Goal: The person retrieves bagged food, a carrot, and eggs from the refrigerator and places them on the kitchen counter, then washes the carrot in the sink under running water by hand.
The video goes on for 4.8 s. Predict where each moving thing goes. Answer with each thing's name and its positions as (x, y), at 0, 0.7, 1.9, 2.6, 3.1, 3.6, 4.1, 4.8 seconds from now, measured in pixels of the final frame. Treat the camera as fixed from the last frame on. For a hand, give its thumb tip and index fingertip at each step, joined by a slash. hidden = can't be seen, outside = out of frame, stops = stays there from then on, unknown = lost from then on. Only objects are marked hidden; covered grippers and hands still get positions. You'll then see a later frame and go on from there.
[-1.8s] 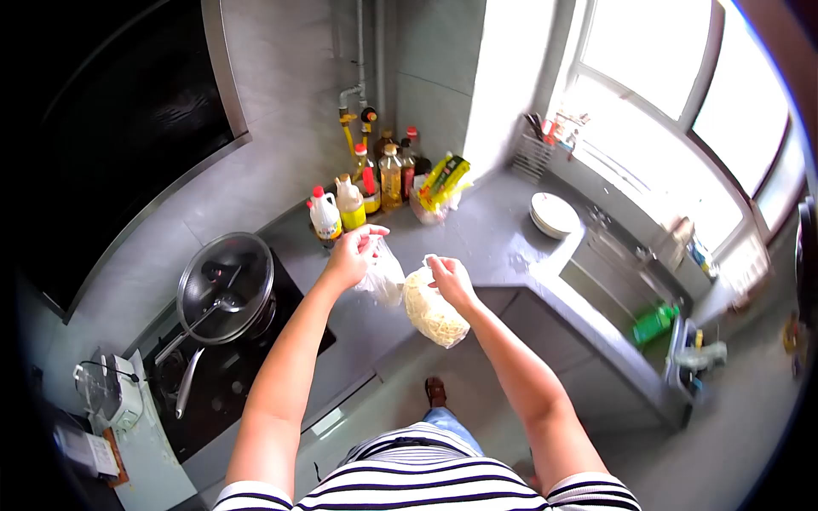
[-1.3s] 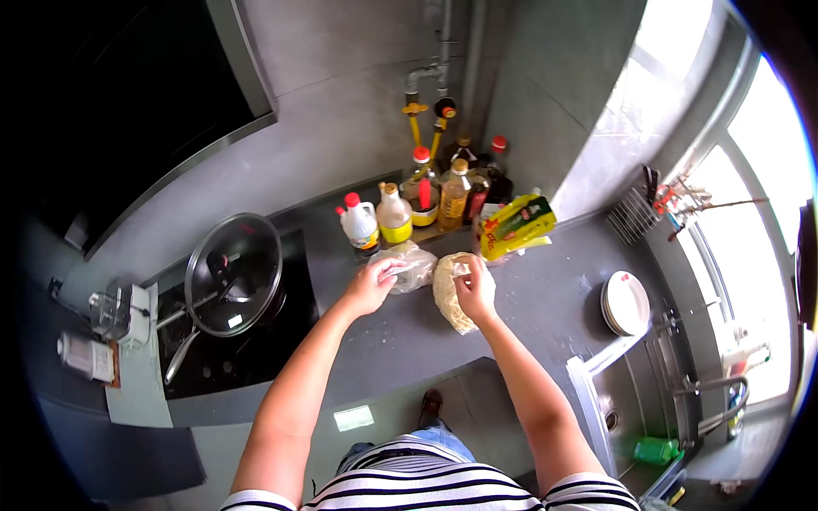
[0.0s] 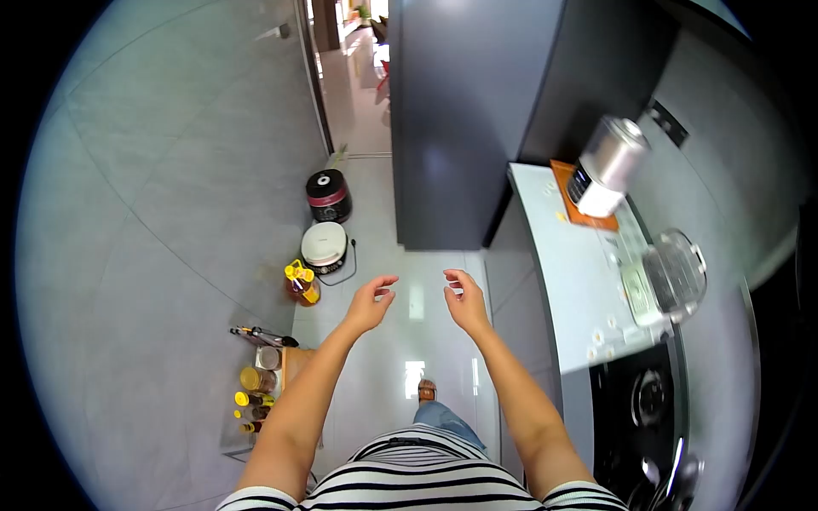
left hand: (393, 296)/(396, 281) (332, 143)/(334, 137) (412, 93)/(419, 91) (454, 94)/(465, 93) (483, 81)/(498, 78) (487, 89)/(503, 87) (475, 104)/(491, 103) (492, 97)/(506, 96)
right hand: (447, 290)/(447, 274) (357, 136)/(357, 125) (426, 103)/(439, 101) (462, 109)/(476, 110) (490, 91)/(503, 91) (492, 93)/(503, 97) (478, 108)/(489, 110) (497, 101)/(507, 106)

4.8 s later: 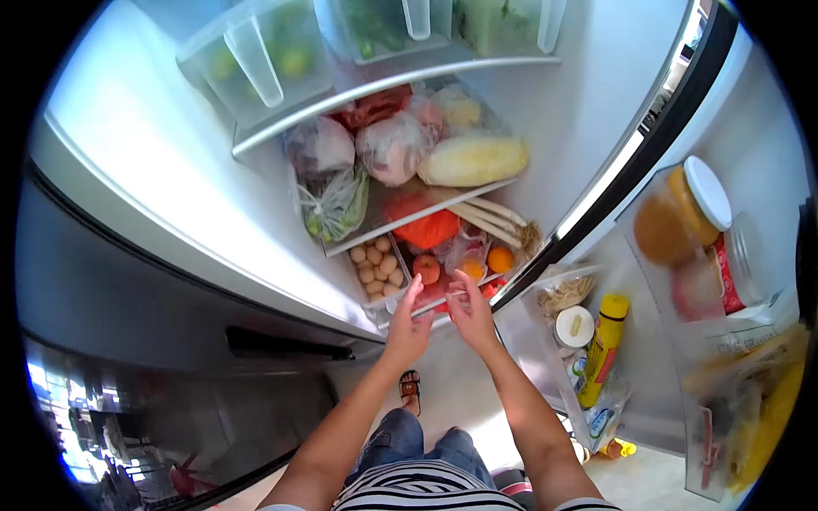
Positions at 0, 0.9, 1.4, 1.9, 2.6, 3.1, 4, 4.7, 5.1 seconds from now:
red plastic bag of dark food: (377, 107) (377, 107) (368, 109) (376, 122) (479, 114) stops
translucent white bag of food: (392, 148) (392, 148) (392, 148) (392, 148) (392, 148) (392, 148) (387, 144) (395, 174) (399, 182)
left hand: (431, 313)/(416, 277) (376, 233)/(357, 195) (380, 211)/(360, 179) (362, 171)/(338, 162) (467, 142)/(440, 111) (384, 189)/(361, 151) (394, 191)/(376, 157) (414, 203)/(390, 181) (393, 212)/(383, 200)
right hand: (447, 297)/(458, 270) (396, 192)/(391, 148) (391, 133)/(395, 109) (398, 154)/(402, 151) (491, 151)/(512, 130) (403, 164)/(390, 130) (409, 163)/(401, 144) (438, 215)/(432, 209) (455, 183)/(448, 162)

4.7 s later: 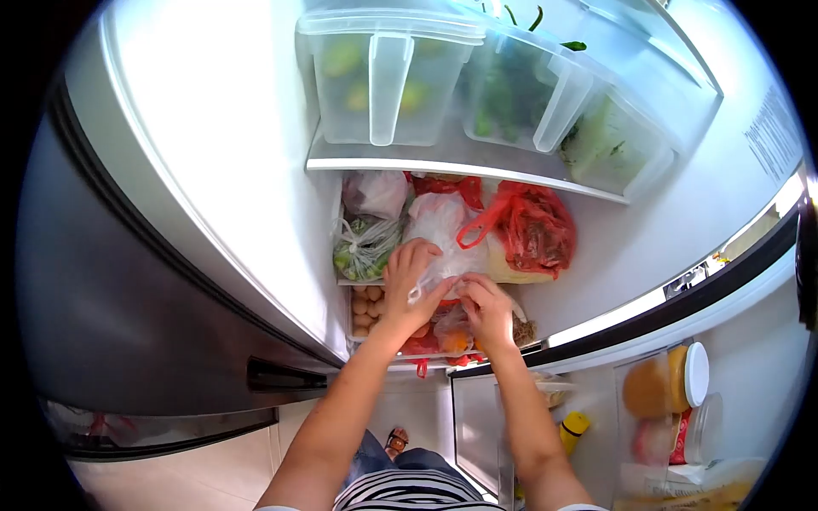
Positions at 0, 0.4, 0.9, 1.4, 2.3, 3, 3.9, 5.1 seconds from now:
translucent white bag of food: (441, 243) (448, 252) (432, 297) (425, 283) (422, 282) (428, 288) (434, 287) (436, 283)
red plastic bag of carrots: (445, 188) (445, 188) (445, 188) (445, 188) (446, 210) (453, 207) (453, 207) (439, 228)
left hand: (450, 280)/(437, 251) (426, 280)/(422, 266) (400, 275)/(395, 263) (393, 267)/(393, 246) (398, 268)/(399, 246) (401, 261)/(406, 250) (405, 264)/(411, 246) (419, 257)/(429, 242)
right hand: (464, 298)/(462, 291) (489, 271)/(491, 250) (471, 260)/(465, 240) (449, 244)/(448, 241) (454, 233)/(457, 214) (467, 248)/(460, 222) (478, 226)/(481, 211) (453, 218)/(463, 214)

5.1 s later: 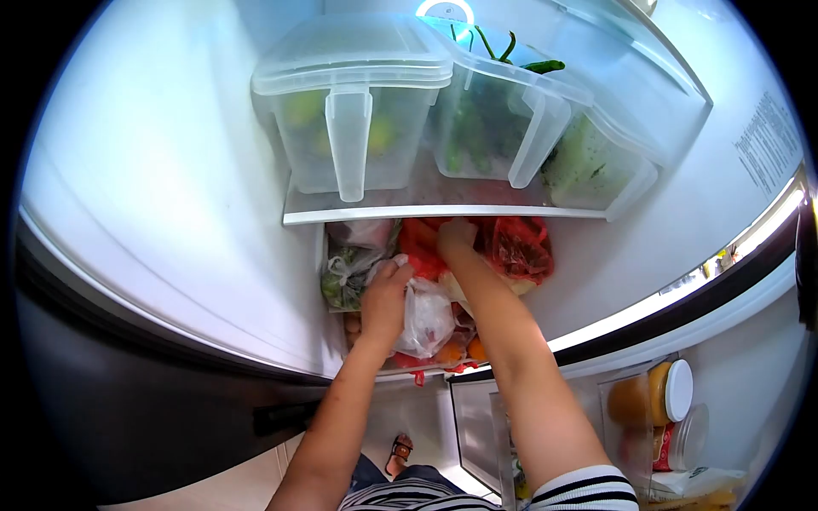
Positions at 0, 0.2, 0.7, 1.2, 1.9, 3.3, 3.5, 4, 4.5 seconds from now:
translucent white bag of food: (422, 313) (423, 314) (424, 313) (426, 316) (434, 280) (424, 266) stops
red plastic bag of carrots: (424, 247) (426, 247) (433, 242) (432, 241) (453, 228) stops
large orange carrot: hidden (430, 233) (438, 231) (442, 232) (509, 279) (484, 334) (460, 354) (422, 391) (385, 410)
left hand: (404, 285)/(413, 270) (406, 285)/(415, 269) (408, 284)/(415, 272) (406, 286)/(414, 274) (431, 237)/(430, 231) (425, 367)/(408, 325) (417, 387)/(391, 346) (407, 409)/(400, 382) (379, 418)/(379, 402)
right hand: (438, 236)/(448, 231) (440, 241)/(447, 228) (453, 244)/(458, 220) (445, 240)/(451, 220) (528, 311)/(530, 301) (510, 363)/(509, 348) (491, 378)/(491, 360) (465, 410)/(454, 391) (425, 433)/(419, 416)

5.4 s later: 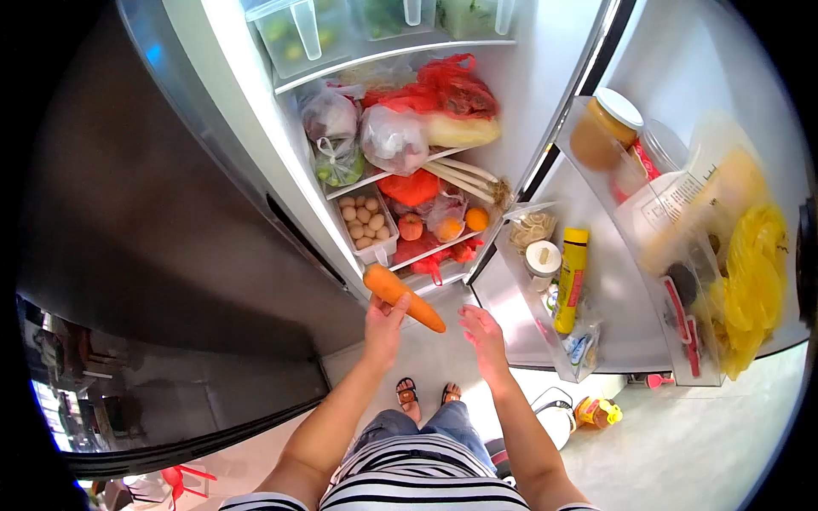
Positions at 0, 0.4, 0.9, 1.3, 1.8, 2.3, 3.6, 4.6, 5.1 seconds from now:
large orange carrot: (404, 298) (437, 317) (496, 350) (430, 342) (387, 298) (380, 273) (374, 263) (368, 258) (368, 260)
left hand: (405, 296)/(397, 287) (437, 315)/(431, 309) (492, 345)/(487, 340) (429, 337)/(420, 330) (393, 296)/(385, 291) (384, 269)/(375, 265) (361, 254)/(376, 252) (352, 253)/(374, 243) (352, 255)/(373, 245)
right hand: (467, 316)/(466, 314) (500, 327)/(497, 325) (577, 361)/(570, 360) (509, 352)/(508, 338) (410, 259)/(397, 240) (406, 258)/(399, 246) (384, 249)/(389, 239) (375, 218)/(374, 218) (371, 236)/(367, 223)

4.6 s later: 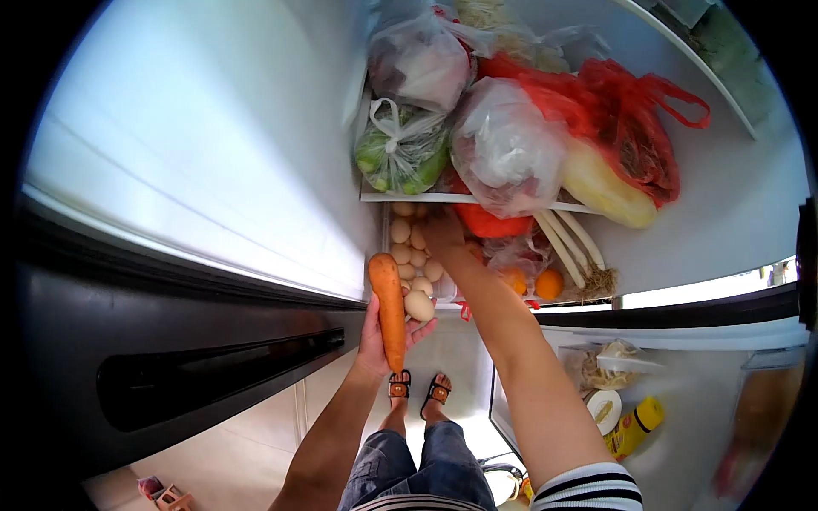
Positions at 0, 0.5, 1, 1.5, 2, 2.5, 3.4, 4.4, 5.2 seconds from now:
large orange carrot: (390, 310) (389, 315) (390, 313) (389, 316) (389, 318) (387, 322) (417, 402) outside outside
brown egg: (419, 305) (416, 310) (416, 310) (415, 311) (416, 314) (414, 317) (454, 416) outside outside
brown egg: hidden hidden hidden hidden hidden hidden (484, 391) outside outside
left hand: (371, 294)/(408, 289) (370, 298)/(405, 293) (370, 300)/(406, 293) (371, 300)/(406, 294) (371, 302)/(406, 297) (369, 305)/(404, 300) (400, 376)/(449, 390) outside outside
right hand: (427, 229)/(426, 225) (412, 244)/(414, 223) (415, 242)/(417, 225) (409, 241)/(416, 223) (416, 246)/(417, 223) (418, 244)/(416, 223) (469, 404)/(488, 374) outside outside

